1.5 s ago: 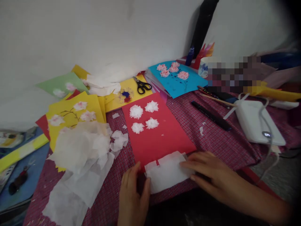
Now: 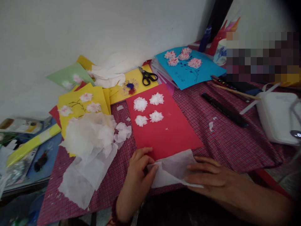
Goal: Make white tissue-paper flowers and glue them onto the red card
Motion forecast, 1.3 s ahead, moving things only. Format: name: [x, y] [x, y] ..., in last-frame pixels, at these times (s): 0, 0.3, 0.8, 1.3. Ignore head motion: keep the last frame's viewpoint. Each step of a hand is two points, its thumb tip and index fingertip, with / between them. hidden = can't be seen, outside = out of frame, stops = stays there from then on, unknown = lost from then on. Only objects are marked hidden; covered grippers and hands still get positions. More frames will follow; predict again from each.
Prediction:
left hand: [153, 166]/[155, 169] [151, 171]/[152, 175] [150, 167]/[149, 164] [177, 192]/[177, 184]
right hand: [204, 195]/[188, 190] [202, 186]/[187, 176] [196, 179]/[188, 179] [197, 177]/[186, 177]

